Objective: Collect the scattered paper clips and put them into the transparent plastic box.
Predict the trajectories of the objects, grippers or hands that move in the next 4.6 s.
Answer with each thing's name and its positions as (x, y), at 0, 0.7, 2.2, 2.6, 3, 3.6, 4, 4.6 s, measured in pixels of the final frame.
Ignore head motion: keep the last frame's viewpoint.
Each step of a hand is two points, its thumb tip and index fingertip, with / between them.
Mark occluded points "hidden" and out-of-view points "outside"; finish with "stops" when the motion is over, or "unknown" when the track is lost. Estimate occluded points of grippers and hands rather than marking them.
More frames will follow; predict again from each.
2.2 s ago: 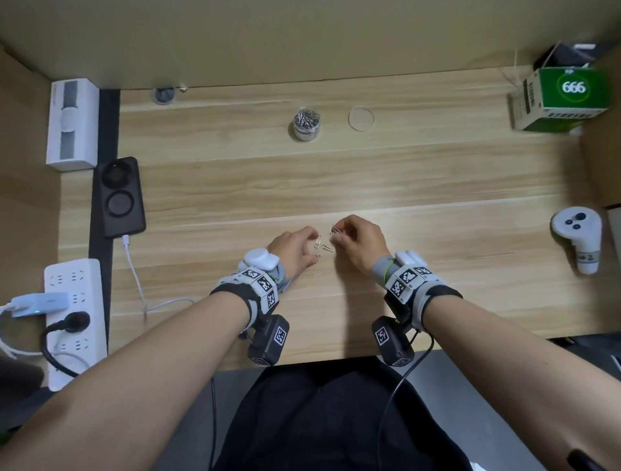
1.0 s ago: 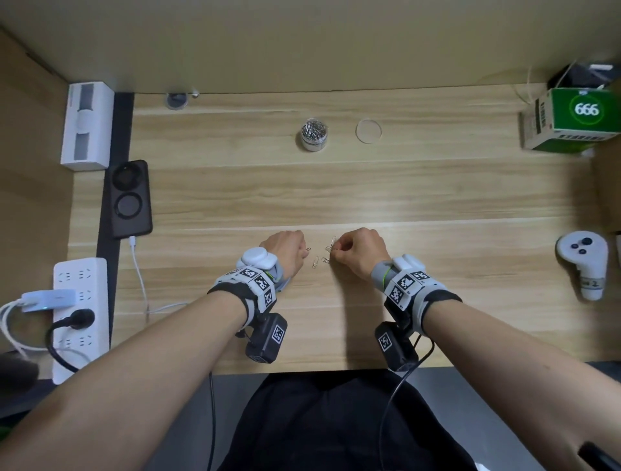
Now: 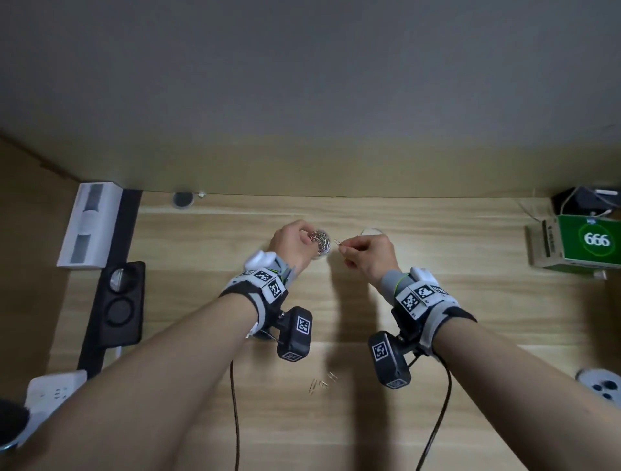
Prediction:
small bunch of silver paper clips: (340, 249) (340, 264) (330, 373) (326, 376) (326, 379) (345, 366) stops
silver paper clip: (312, 387) (312, 387) (312, 378) (301, 380) (304, 376) hidden hidden hidden
left hand: (316, 245)/(317, 235) (302, 288)/(305, 284) (314, 377)/(304, 375) (297, 383)/(296, 373) (305, 376)/(297, 377) (310, 375)/(309, 378) (312, 372)/(312, 375) (319, 366)/(319, 367)
right hand: (341, 250)/(342, 253) (344, 267)/(339, 270) (329, 373)/(340, 373) (327, 386)/(333, 371) (332, 377)/(331, 377) (348, 366)/(351, 366) (352, 362)/(350, 365) (345, 371)/(354, 358)

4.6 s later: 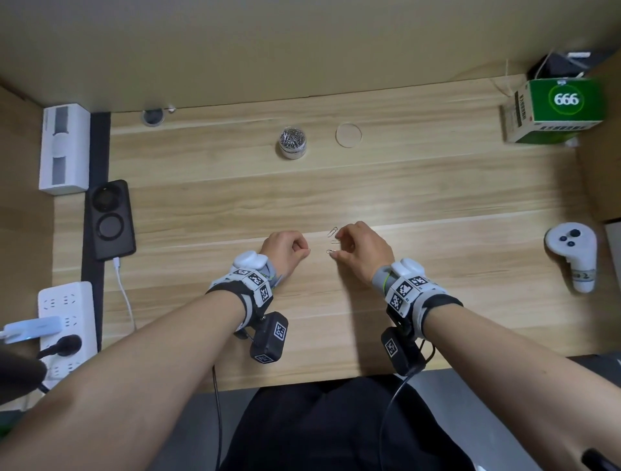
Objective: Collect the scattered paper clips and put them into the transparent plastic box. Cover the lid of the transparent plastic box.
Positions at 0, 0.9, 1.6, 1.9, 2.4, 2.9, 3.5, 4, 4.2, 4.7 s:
round transparent plastic box of paper clips: (292, 143) (292, 143) (292, 143) (292, 143) (292, 143) (292, 143) (300, 148) (309, 174) (304, 176) (301, 175)
round transparent plastic lid: (348, 135) (348, 135) (348, 135) (348, 135) (348, 135) (348, 135) (336, 145) (339, 165) (326, 167) (303, 170)
small bunch of silver paper clips: (332, 252) (365, 232) (346, 201) (329, 161) (313, 135) (295, 125) hidden hidden hidden hidden
left hand: (306, 254)/(305, 254) (343, 232)/(330, 223) (308, 203)/(306, 203) (294, 137)/(294, 130) (291, 139)/(298, 129) (255, 140)/(267, 128) (308, 160)/(298, 136) (306, 187)/(299, 162) (288, 188)/(293, 164) (285, 163)/(287, 165)
right hand: (330, 254)/(338, 243) (367, 234)/(373, 236) (347, 203)/(352, 206) (330, 166)/(334, 166) (316, 139)/(318, 137) (298, 125)/(296, 125) (331, 157)/(339, 134) (332, 182)/(341, 148) (322, 183)/(332, 145) (295, 170)/(302, 158)

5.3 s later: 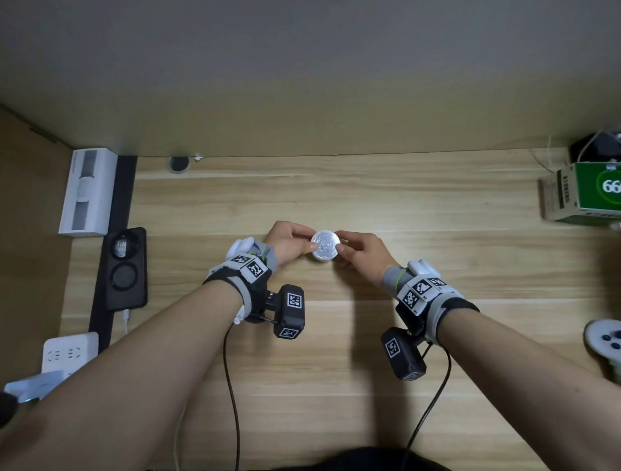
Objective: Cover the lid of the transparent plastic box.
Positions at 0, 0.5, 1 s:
left hand: (316, 246)/(315, 234) (322, 230)/(314, 244) (325, 234)/(325, 243)
right hand: (337, 247)/(331, 236) (329, 259)/(326, 239) (341, 237)/(335, 233)

